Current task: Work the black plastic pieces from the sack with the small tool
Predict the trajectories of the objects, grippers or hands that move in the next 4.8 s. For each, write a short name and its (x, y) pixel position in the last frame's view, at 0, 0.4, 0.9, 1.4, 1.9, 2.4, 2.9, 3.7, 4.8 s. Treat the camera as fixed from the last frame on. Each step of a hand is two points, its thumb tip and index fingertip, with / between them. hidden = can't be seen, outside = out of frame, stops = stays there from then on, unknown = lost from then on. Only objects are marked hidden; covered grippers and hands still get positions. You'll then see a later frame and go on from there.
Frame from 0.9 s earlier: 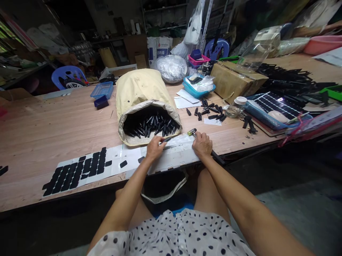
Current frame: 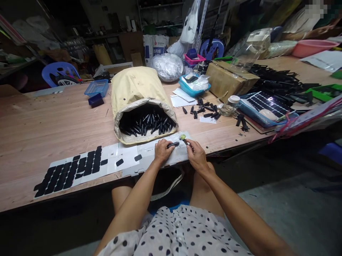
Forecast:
small hammer with yellow-green tip: (185, 141) (180, 142) (189, 132) (189, 131) (188, 131) (189, 131) (188, 132) (188, 131) (188, 138)
black plastic piece: hidden hidden hidden hidden hidden hidden hidden (160, 146) (174, 145)
left hand: (172, 146)/(173, 145) (173, 146)/(174, 144) (173, 146)/(174, 144) (173, 147)/(174, 145) (157, 179)/(158, 176) (165, 188)/(165, 187) (143, 129)/(142, 129) (159, 149)/(162, 145) (172, 147)/(174, 145)
right hand: (188, 145)/(183, 140) (183, 147)/(178, 141) (193, 136)/(190, 132) (191, 136)/(190, 132) (191, 136)/(190, 132) (191, 136)/(191, 132) (191, 137)/(191, 132) (191, 136)/(190, 132) (191, 142)/(186, 137)

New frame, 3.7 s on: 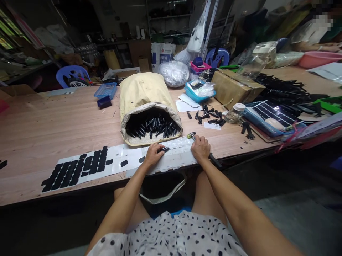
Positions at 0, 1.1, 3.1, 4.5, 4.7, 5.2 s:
black plastic piece: (164, 149) (177, 149) hidden hidden hidden hidden
black plastic piece: hidden hidden hidden (162, 142) (176, 148) (177, 149)
left hand: (163, 152)/(165, 148) (175, 151)/(177, 149) unknown

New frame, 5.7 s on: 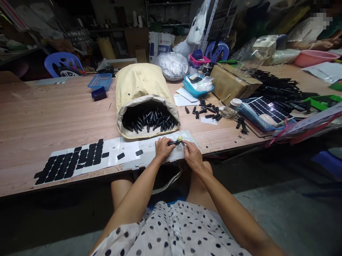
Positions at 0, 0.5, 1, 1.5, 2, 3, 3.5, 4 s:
small hammer with yellow-green tip: (182, 142) (185, 136) (192, 131) (191, 131) (192, 132) (191, 132) (190, 132) (187, 137)
black plastic piece: (174, 143) (175, 143) (175, 142) (173, 181) hidden hidden hidden hidden
black plastic piece: hidden hidden hidden hidden hidden (150, 132) (174, 142) (175, 141)
left hand: (173, 145)/(174, 143) (174, 145)/(174, 144) (174, 144)/(173, 144) (171, 182)/(172, 182) (159, 180)/(158, 176) (150, 133)/(151, 131) (173, 144)/(173, 141) (173, 143)/(174, 141)
right hand: (185, 145)/(180, 140) (188, 141)/(183, 136) (193, 137)/(193, 133) (193, 137)/(193, 132) (193, 137)/(193, 133) (193, 137)/(192, 133) (193, 137)/(192, 132) (190, 142)/(185, 137)

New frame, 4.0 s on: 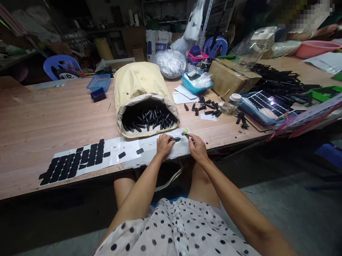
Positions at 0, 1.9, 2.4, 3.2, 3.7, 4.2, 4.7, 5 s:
small hammer with yellow-green tip: (187, 134) (192, 128) (192, 128) (190, 128) (188, 129) (180, 134) (190, 130) (189, 128)
left hand: (173, 141)/(174, 139) (159, 176)/(159, 173) (135, 131)/(140, 130) (173, 139)/(174, 137) stops
right hand: (190, 139)/(185, 134) (194, 133)/(194, 129) (193, 133)/(193, 129) (192, 133)/(192, 129) (191, 133)/(187, 129) (182, 139)/(177, 133) (193, 133)/(189, 129) (192, 133)/(191, 129)

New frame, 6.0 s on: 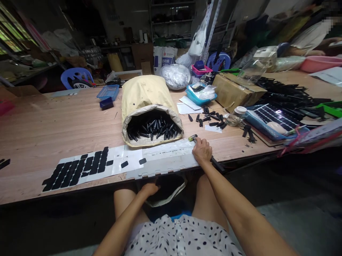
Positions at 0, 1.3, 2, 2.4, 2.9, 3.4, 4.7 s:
small hammer with yellow-green tip: (194, 139) (193, 139) (187, 144) (180, 146) (195, 141) stops
black plastic piece: hidden (174, 145) (176, 147) (175, 146) (178, 148) (173, 192) hidden
left hand: (160, 187)/(160, 181) (174, 148)/(174, 145) (177, 149)/(177, 147) (177, 149)/(178, 147) (179, 149)/(178, 148) (174, 194)/(174, 191) (159, 140)/(158, 139)
right hand: (196, 144)/(195, 140) (195, 144)/(195, 140) (189, 148)/(185, 143) (183, 151)/(179, 146) (198, 145)/(196, 141) stops

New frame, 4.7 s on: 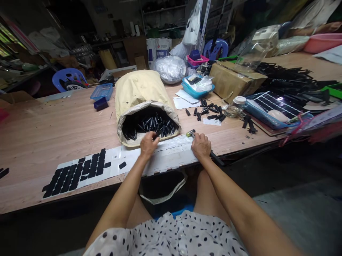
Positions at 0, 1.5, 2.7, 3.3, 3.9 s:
black plastic piece: (157, 135) (176, 143) hidden hidden hidden
left hand: (157, 137)/(156, 136) (175, 146)/(175, 145) (173, 189)/(169, 188) (148, 135)/(147, 135) (172, 145)/(173, 143)

